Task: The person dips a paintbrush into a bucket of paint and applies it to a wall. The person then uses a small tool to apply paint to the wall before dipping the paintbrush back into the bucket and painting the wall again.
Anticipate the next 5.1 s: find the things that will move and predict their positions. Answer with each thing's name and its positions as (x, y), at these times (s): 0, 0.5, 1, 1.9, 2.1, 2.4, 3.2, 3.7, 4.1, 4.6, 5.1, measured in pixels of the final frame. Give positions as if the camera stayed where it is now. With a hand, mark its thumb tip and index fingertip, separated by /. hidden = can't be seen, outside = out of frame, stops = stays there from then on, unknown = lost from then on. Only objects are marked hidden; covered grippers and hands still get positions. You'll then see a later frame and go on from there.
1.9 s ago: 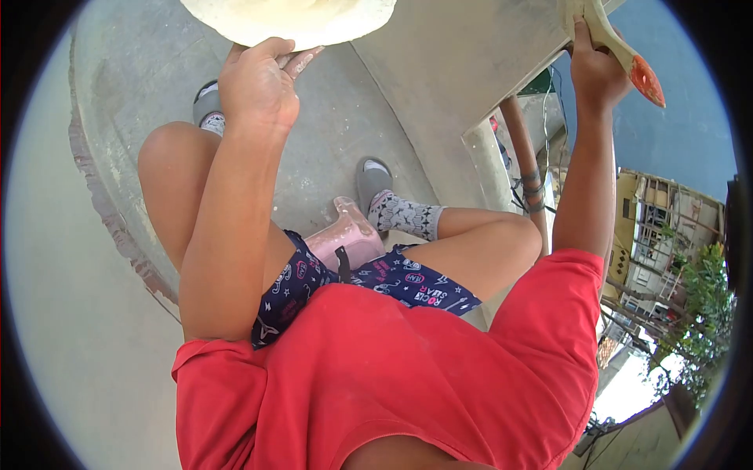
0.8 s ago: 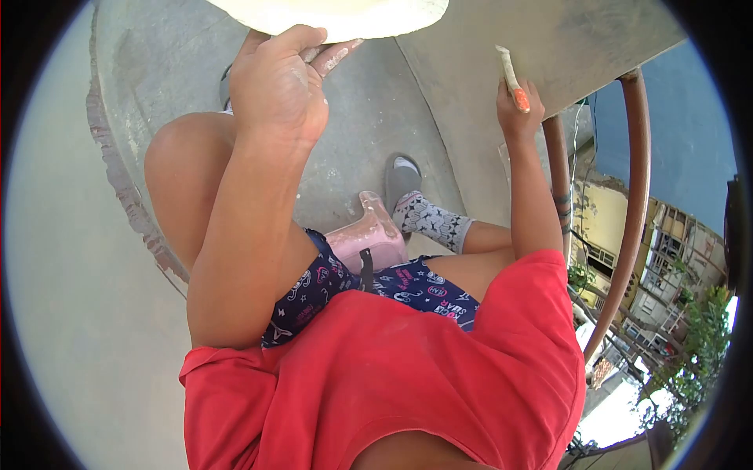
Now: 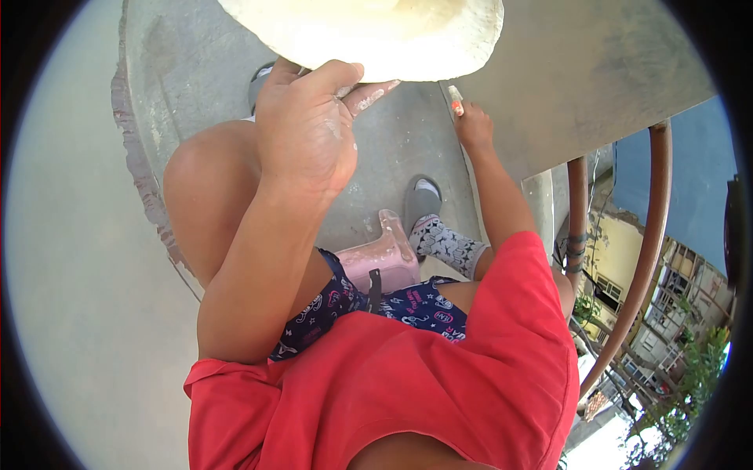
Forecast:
white paint bucket: (365, 26) (317, 1) outside outside outside outside (389, 44) (417, 54) (431, 57) (428, 71) (398, 52)
wide paintbrush with orange-tipped handle: (455, 99) (470, 62) outside outside outside outside (493, 35) (546, 72) (561, 85) (606, 118) (499, 145)
left hand: (356, 60)/(348, 32) (319, 59)/(311, 26) (314, 57)/(300, 29) (367, 55)/(351, 10) (377, 56)/(361, 12) (379, 60)/(363, 13) (386, 108)/(383, 71) (407, 101)/(403, 67) (418, 102)/(414, 72) (414, 93)/(407, 71) (391, 69)/(378, 49)
right hand: (461, 108)/(465, 108) (476, 68)/(479, 68) (522, 5)/(531, 11) unknown

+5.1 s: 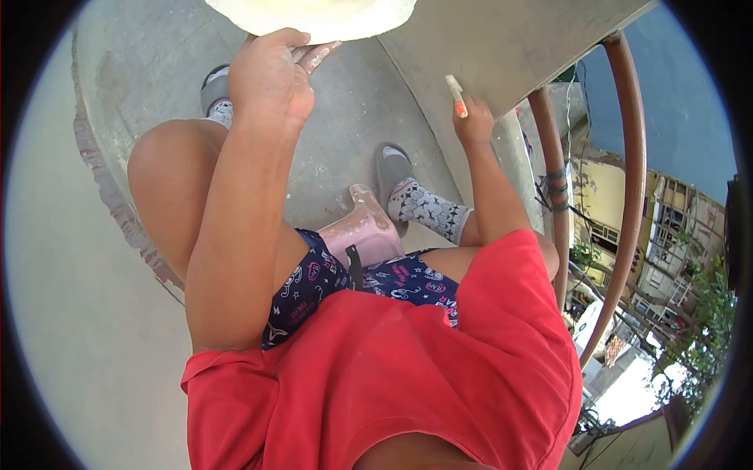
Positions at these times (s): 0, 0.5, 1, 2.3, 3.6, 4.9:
white paint bucket: (313, 14) (303, 19) (300, 18) (322, 10) (234, 23) (255, 18)
wide paintbrush with orange-tipped handle: (456, 95) (478, 91) (456, 69) (449, 109) (448, 111) (429, 116)
left hand: (306, 30)/(296, 19) (291, 35)/(283, 21) (286, 28)/(281, 14) (311, 22)/(298, 4) (284, 27)/(277, 10) (251, 41)/(248, 15)
right hand: (456, 104)/(461, 98) (472, 102)/(474, 92) (452, 81)/(456, 76) (456, 122)/(457, 113) (451, 118)/(454, 110) (434, 127)/(436, 121)

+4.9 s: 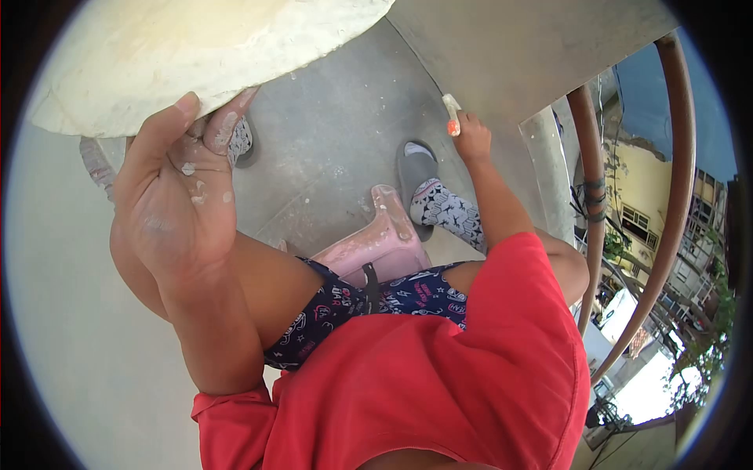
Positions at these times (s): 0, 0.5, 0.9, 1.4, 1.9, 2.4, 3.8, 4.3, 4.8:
white paint bucket: (194, 49) (204, 53) (205, 41) outside (282, 75) (263, 109) (256, 114) stops
wide paintbrush with orange-tipped handle: (452, 112) (450, 118) (507, 112) (616, 146) (634, 91) (593, 59) (628, 133) (597, 200) (571, 174)
pink plastic stool: (374, 248) (374, 248) (374, 248) (374, 248) (374, 248) (374, 248) (392, 293) (381, 280) (381, 280)
left hand: (168, 109)/(164, 66) (183, 107)/(178, 72) (186, 83)/(181, 47) (235, 69)/(232, 33) (287, 132)/(281, 113) (277, 154)/(269, 141) (405, 269)/(386, 279) (340, 252)/(327, 241) (270, 142)/(277, 143)
right hand: (458, 124)/(460, 117) (459, 129)/(460, 124) (502, 124)/(509, 111) (614, 166)/(614, 138) (657, 114)/(639, 70) (611, 64)/(605, 38) (644, 142)/(640, 115) (613, 218)/(608, 181) (588, 189)/(579, 148)

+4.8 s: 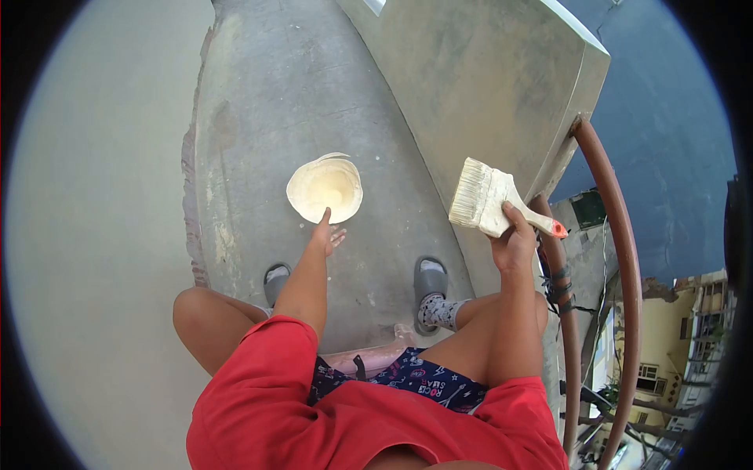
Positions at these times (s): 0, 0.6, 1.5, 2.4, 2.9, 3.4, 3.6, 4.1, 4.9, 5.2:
white paint bucket: (325, 190) (331, 204) (352, 251) (355, 253) (350, 247) (354, 226) (366, 207) (394, 206) (404, 207) (401, 208)
wide paintbrush with orange-tipped handle: (498, 203) (498, 199) (497, 197) (483, 195) (526, 192) (484, 198) (468, 207) (442, 200) (431, 193) (429, 191)
left hand: (331, 208)/(331, 219) (327, 237)/(329, 235) (343, 282)/(346, 281) (358, 286)/(345, 288) (346, 275)/(346, 273) (357, 261)/(357, 254) (373, 248)/(372, 238) (405, 250)/(403, 235) (417, 255)/(414, 240) (415, 255)/(413, 240)
right hand: (506, 204)/(502, 191) (503, 200)/(502, 189) (505, 197)/(500, 185) (494, 201)/(482, 187) (534, 198)/(527, 182) (485, 198)/(484, 184) (461, 207)/(464, 179) (433, 208)/(443, 182) (422, 201)/(429, 187) (419, 200)/(428, 185)

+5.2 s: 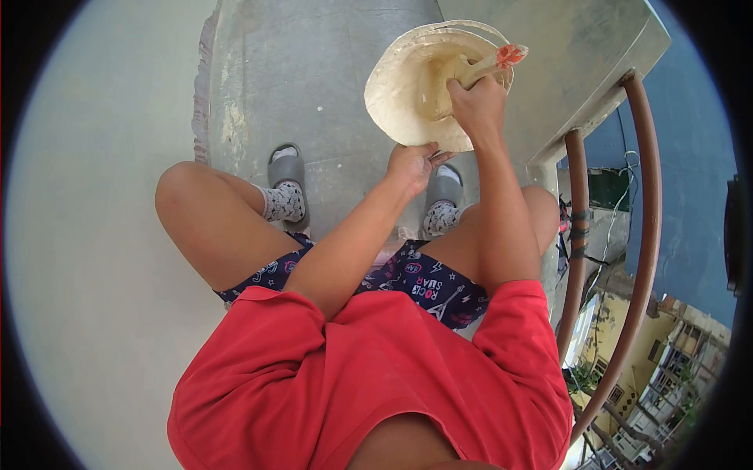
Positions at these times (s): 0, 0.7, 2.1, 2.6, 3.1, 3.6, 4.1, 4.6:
white paint bucket: (432, 88) (413, 97) (382, 101) stops
wide paintbrush with orange-tipped handle: (467, 75) (462, 104) (411, 93) (417, 94) (440, 96) (481, 135) (470, 145) (477, 139)
left hand: (436, 142)/(436, 128) (419, 153)/(418, 137) (380, 132)/(381, 132) (351, 173)/(347, 169) (373, 190)/(374, 191) (372, 195)/(384, 191) (372, 182)/(380, 174) (380, 173)/(384, 166)
right hand: (454, 80)/(466, 70) (456, 101)/(463, 92) (402, 95)/(408, 94) (406, 95)/(413, 95) (439, 99)/(441, 95) (474, 135)/(480, 133) (468, 149)/(472, 144) (475, 145)/(480, 139)

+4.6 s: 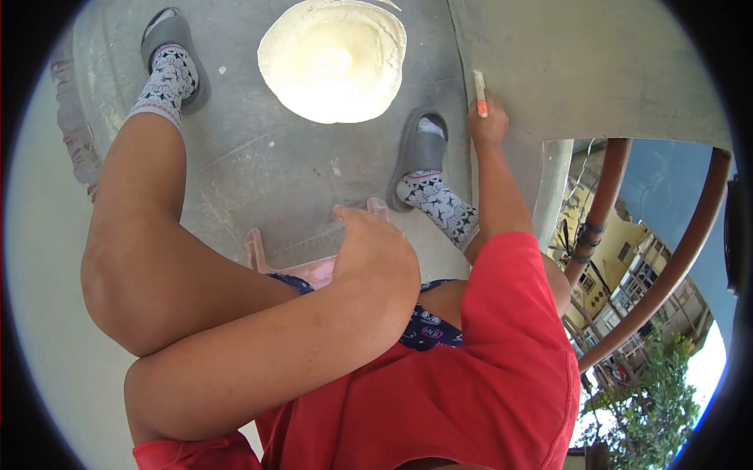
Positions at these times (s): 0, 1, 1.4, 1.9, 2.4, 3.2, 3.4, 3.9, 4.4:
wide paintbrush with orange-tipped handle: (480, 92) (479, 121) (482, 124) (502, 112) (499, 67) (492, 132) (485, 135) (490, 134) (524, 161)
left hand: (375, 276)/(375, 247) (378, 262)/(376, 243) (367, 260)/(367, 239) (363, 257)/(365, 230) (371, 254)/(372, 230) (362, 234)/(353, 228) (374, 232)/(364, 226) (370, 229)/(365, 224) (361, 228)/(356, 221)
right hand: (477, 99)/(485, 91) (477, 128)/(483, 120) (478, 131)/(484, 124) (493, 117)/(500, 111) (491, 78)/(497, 75) (486, 141)/(492, 139) (489, 140)/(494, 137) (487, 141)/(493, 138) (518, 165)/(526, 159)

